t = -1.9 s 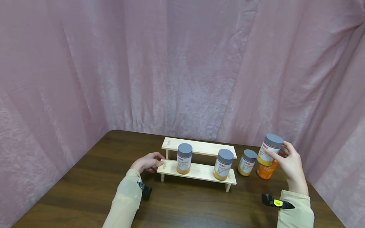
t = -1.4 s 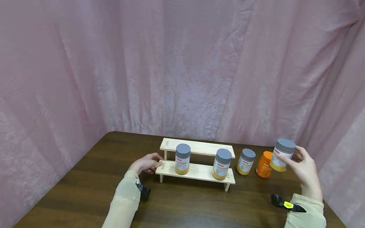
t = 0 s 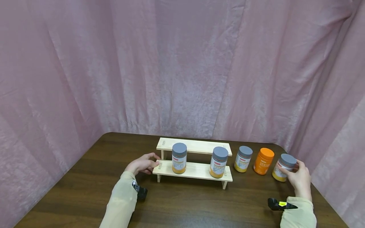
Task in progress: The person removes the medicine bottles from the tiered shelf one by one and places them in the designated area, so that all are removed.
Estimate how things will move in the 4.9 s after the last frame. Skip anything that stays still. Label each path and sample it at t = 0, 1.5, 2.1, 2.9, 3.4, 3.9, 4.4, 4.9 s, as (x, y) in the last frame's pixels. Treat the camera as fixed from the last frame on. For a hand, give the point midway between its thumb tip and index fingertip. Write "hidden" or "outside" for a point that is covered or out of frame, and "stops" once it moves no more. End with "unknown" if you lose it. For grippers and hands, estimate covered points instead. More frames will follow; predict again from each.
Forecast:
right hand: (285, 163) (288, 159) (289, 158) (291, 151) (280, 148) (273, 146) (267, 146) (256, 146)

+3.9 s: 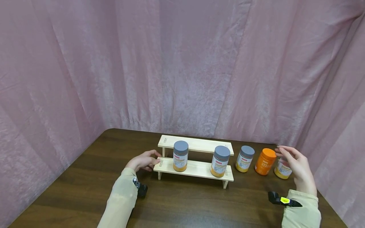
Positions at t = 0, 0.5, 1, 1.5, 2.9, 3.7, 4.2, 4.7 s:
right hand: (276, 147) (270, 146) (258, 147) (246, 147) (234, 145) (226, 146) (219, 147) (212, 151)

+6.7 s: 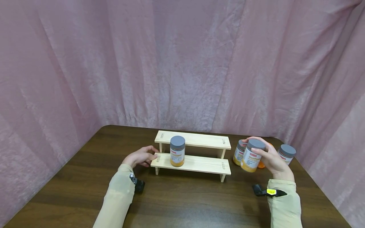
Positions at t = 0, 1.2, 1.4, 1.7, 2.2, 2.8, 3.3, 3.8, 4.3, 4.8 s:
gray-lidded amber medicine bottle: (253, 155) (248, 166) (247, 166) (246, 166) stops
right hand: (246, 144) (242, 157) (241, 157) (241, 157) (251, 140) (241, 134) (225, 134) (206, 139) (192, 143) (182, 146)

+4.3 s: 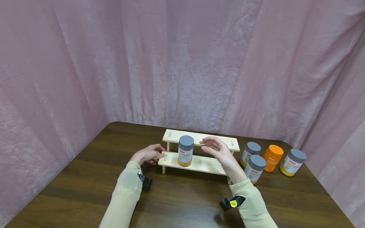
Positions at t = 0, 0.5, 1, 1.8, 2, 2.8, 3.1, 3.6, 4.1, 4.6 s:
gray-lidded amber medicine bottle: (185, 151) (185, 151) (186, 151) (187, 151) (188, 151) (209, 142) (218, 139) (239, 134) (256, 133) (271, 133)
right hand: (200, 143) (190, 146) (186, 148) (185, 148) (186, 148) (207, 140) (218, 136) (239, 132) (255, 131) (270, 132)

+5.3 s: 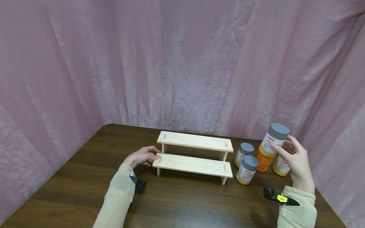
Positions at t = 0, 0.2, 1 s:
gray-lidded amber medicine bottle: (273, 140) (275, 143) (271, 168)
right hand: (272, 140) (273, 143) (270, 162)

